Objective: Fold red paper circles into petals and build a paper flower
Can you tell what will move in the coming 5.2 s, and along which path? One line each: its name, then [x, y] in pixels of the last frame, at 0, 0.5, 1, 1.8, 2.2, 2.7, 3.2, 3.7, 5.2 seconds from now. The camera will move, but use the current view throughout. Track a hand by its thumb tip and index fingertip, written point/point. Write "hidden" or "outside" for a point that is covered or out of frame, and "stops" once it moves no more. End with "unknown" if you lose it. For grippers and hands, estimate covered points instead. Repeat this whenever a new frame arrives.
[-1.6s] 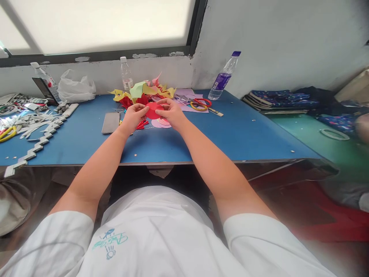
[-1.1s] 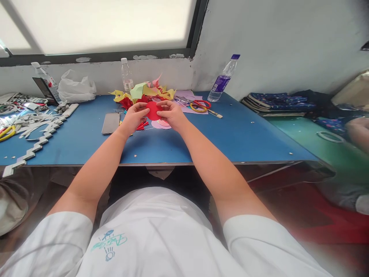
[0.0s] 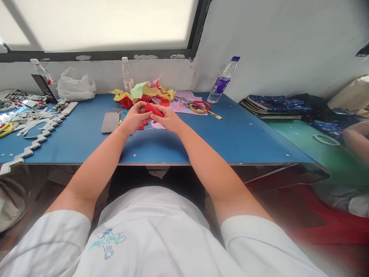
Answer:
red paper circle: [153, 110] [153, 109] [153, 112] [165, 150] [168, 168] [171, 170] [168, 170] [165, 169] [163, 168]
left hand: [155, 113]/[147, 108] [156, 113]/[147, 108] [154, 109]/[149, 111] [162, 147]/[156, 143] [168, 168]/[162, 157] [167, 170]/[175, 158] [167, 165]/[169, 158] [171, 170]/[168, 155] [160, 161]/[158, 155]
right hand: [147, 114]/[145, 109] [150, 113]/[151, 111] [148, 117]/[152, 114] [157, 154]/[163, 143] [167, 162]/[163, 160] [165, 173]/[165, 163] [156, 166]/[172, 164] [155, 167]/[170, 164] [172, 151]/[171, 169]

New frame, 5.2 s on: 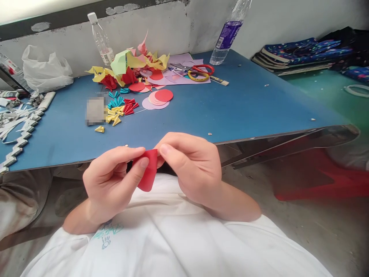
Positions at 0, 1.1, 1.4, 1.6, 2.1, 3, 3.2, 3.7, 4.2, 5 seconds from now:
red paper circle: [148, 169] [146, 168] [147, 155] [141, 128] [142, 109] [145, 121] stops
left hand: [145, 159]/[141, 151] [145, 154]/[142, 150] [148, 145]/[140, 140] [143, 118]/[136, 115] [148, 103]/[143, 102] [143, 114]/[144, 115] [143, 116]/[144, 117] [143, 118]/[139, 118] [144, 118]/[139, 118] [141, 112]/[138, 114]
right hand: [156, 146]/[157, 171] [127, 156]/[150, 160] [137, 133]/[150, 148] [128, 105]/[145, 118] [141, 99]/[148, 102] [148, 113]/[150, 114] [148, 114]/[149, 113] [149, 115]/[147, 117] [150, 129]/[148, 115] [145, 123]/[147, 117]

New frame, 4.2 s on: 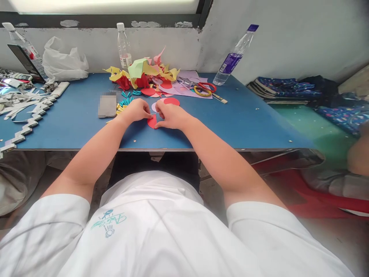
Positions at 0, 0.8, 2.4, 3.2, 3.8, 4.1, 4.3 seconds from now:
red paper circle: [152, 122] [152, 122] [153, 100] [156, 97] [157, 97] [156, 104] [157, 103]
left hand: [152, 118]/[148, 117] [151, 113]/[148, 114] [160, 101]/[150, 101] [151, 98]/[146, 93] [157, 108]/[155, 98] [153, 111]/[155, 103] [156, 106]/[154, 92]
right hand: [157, 129]/[157, 116] [153, 123]/[155, 118] [147, 105]/[159, 102] [149, 102]/[165, 96] [149, 104]/[160, 92] [149, 101]/[158, 98] [151, 105]/[160, 102]

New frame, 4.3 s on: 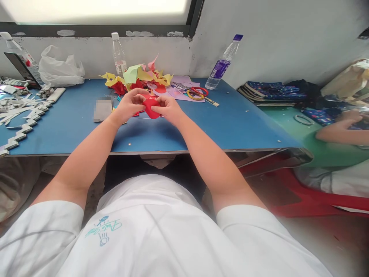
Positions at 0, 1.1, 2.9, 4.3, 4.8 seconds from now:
red paper circle: [152, 107] [148, 103] [149, 109] [148, 99] [148, 100]

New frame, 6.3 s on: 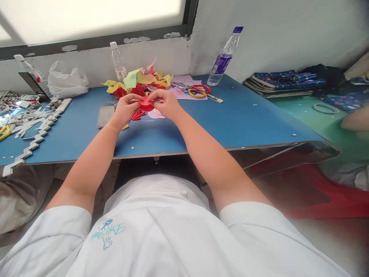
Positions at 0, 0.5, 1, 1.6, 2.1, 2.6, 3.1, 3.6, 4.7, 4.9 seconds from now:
left hand: [144, 106]/[141, 102] [142, 102]/[139, 100] [145, 100]/[136, 93] [152, 105]/[147, 105] [150, 109]/[146, 101] [146, 105]/[145, 100] [146, 109]/[143, 100] [149, 108]/[141, 107] unknown
right hand: [148, 105]/[150, 103] [148, 105]/[148, 104] [150, 113]/[145, 112] [140, 110]/[149, 112] [144, 99]/[156, 104] [142, 105]/[152, 97] [144, 109]/[151, 98] [145, 108]/[154, 105] [141, 105]/[152, 105] [139, 103]/[153, 107]

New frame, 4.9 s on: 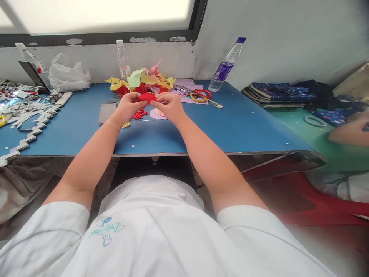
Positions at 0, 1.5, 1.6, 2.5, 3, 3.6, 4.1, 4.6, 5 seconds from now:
red paper circle: [148, 98] [149, 104] [149, 101] [147, 105] [149, 102] stops
left hand: [150, 102]/[145, 101] [152, 101]/[151, 104] [156, 104]/[150, 105] [157, 105]/[146, 111] [156, 111]/[149, 101] [155, 109]/[151, 101] [155, 108]/[149, 108] [157, 106]/[147, 110] [158, 102]/[149, 107]
right hand: [143, 102]/[156, 107] [149, 99]/[158, 106] [149, 98]/[156, 105] [149, 104]/[154, 99] [146, 101]/[157, 94] [145, 105]/[154, 96] [144, 101]/[155, 101] stops

